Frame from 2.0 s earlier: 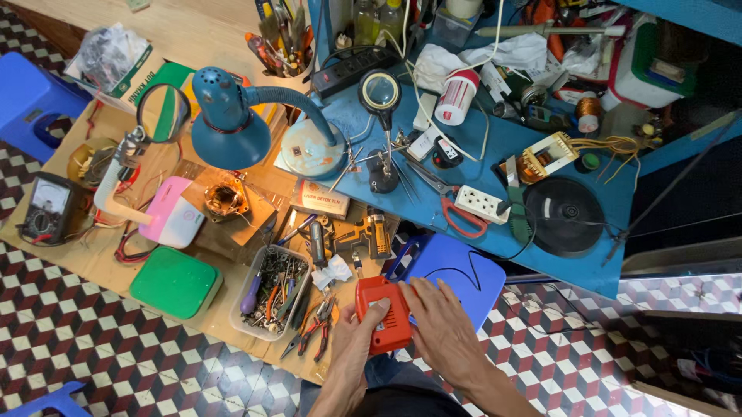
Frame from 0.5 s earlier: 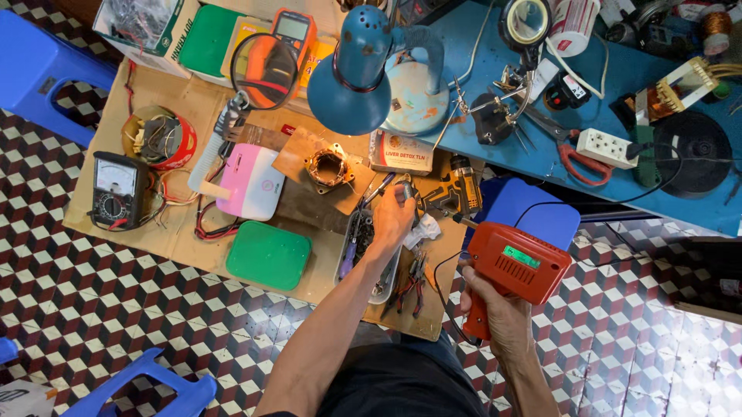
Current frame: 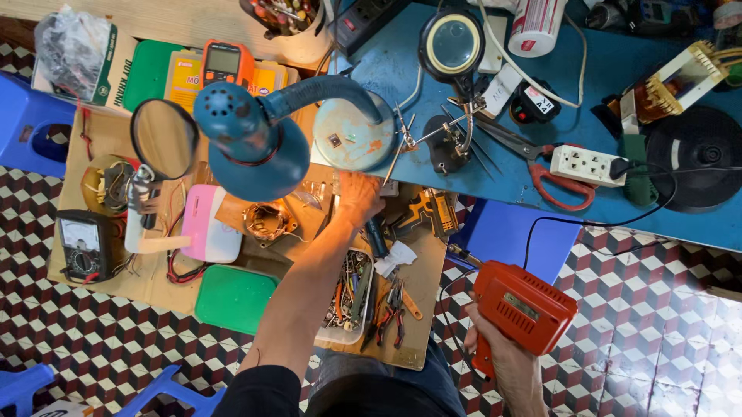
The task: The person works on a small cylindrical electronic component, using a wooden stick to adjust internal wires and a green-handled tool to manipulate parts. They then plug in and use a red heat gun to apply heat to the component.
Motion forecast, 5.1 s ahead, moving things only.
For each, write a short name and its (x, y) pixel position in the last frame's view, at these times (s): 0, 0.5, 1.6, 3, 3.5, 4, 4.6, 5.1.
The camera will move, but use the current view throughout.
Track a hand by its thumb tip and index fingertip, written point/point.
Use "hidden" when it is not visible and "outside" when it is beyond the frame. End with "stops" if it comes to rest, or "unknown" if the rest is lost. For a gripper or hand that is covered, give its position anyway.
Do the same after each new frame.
red soldering gun: (521, 310) (528, 336) (516, 359) (517, 318) (537, 291) (545, 159) (538, 158) (538, 158)
white printed box cover: (369, 185) (362, 203) (394, 235) (415, 251) (418, 249) (418, 246) (420, 248) (422, 251)
left hand: (378, 200)/(374, 181) (376, 204)/(388, 165) (406, 265)/(426, 209) (441, 265)/(395, 227) (444, 273)/(404, 228) (446, 269)/(402, 225) (427, 263)/(401, 249) (403, 284)/(404, 260)
right hand: (475, 313)/(473, 300) (488, 334)/(484, 322) (492, 376)/(481, 357) (486, 330)/(486, 325) (553, 289)/(575, 274) (553, 191)/(588, 160) (490, 242)/(514, 220) (403, 258)/(461, 233)

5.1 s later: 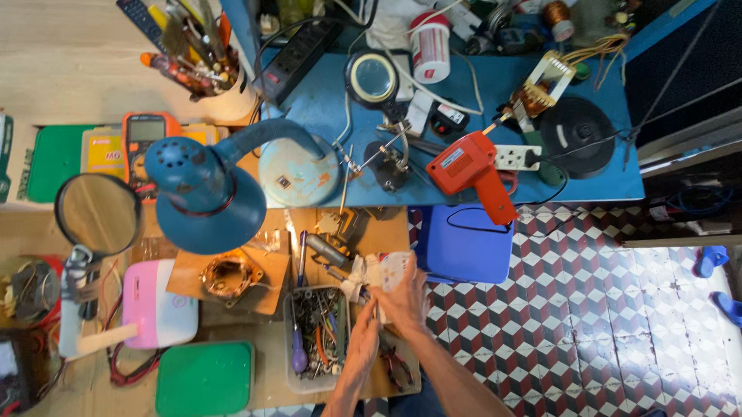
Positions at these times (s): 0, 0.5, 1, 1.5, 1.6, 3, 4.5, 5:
white printed box cover: (390, 278) (400, 297) (409, 290) (409, 290) (407, 293) (378, 286) hidden hidden
divided cardboard tray of soldering supplies: hidden hidden hidden hidden hidden (348, 315) (377, 289) (384, 293)
left hand: (380, 314)/(375, 292) (366, 295)/(396, 291) (375, 297)/(403, 293) (372, 297)/(399, 290) (370, 299)/(395, 286) (326, 316)/(344, 303) (369, 338)/(353, 328) (379, 305)/(345, 288)
right hand: (374, 288)/(420, 250) (383, 300)/(430, 265) (394, 297)/(443, 265) (399, 300)/(448, 267) (400, 300)/(451, 266) (398, 289)/(392, 289) (394, 266)/(397, 247) (418, 290)/(417, 297)

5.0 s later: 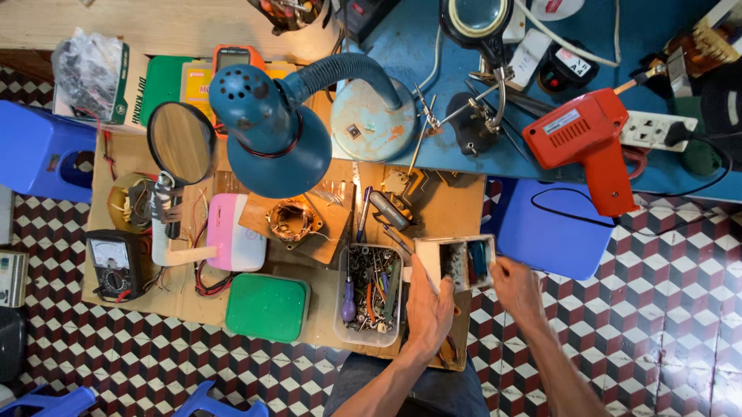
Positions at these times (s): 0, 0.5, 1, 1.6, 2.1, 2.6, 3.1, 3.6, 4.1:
red soldering gun: (582, 133) (582, 133) (570, 120) (556, 269) (536, 335) (514, 314) (482, 269) (482, 279) (486, 280)
divided cardboard tray of soldering supplies: (457, 263) (468, 245) (460, 251) (434, 266) stops
white power strip: (656, 131) (656, 131) (656, 131) (640, 163) (630, 213) stops
left hand: (447, 275)/(411, 249) (450, 231)/(454, 201) (428, 241)/(428, 209) (414, 308)/(408, 277) (423, 305)/(418, 278) (413, 325)/(412, 302) (402, 342)/(401, 320) stops
right hand: (491, 266)/(487, 273) (482, 272)/(484, 268) (566, 164)/(607, 122) (546, 291)/(553, 275) (494, 339)/(486, 334) (474, 313)/(473, 318) (453, 275)/(456, 277) (454, 284)/(456, 287) (457, 284)/(460, 285)

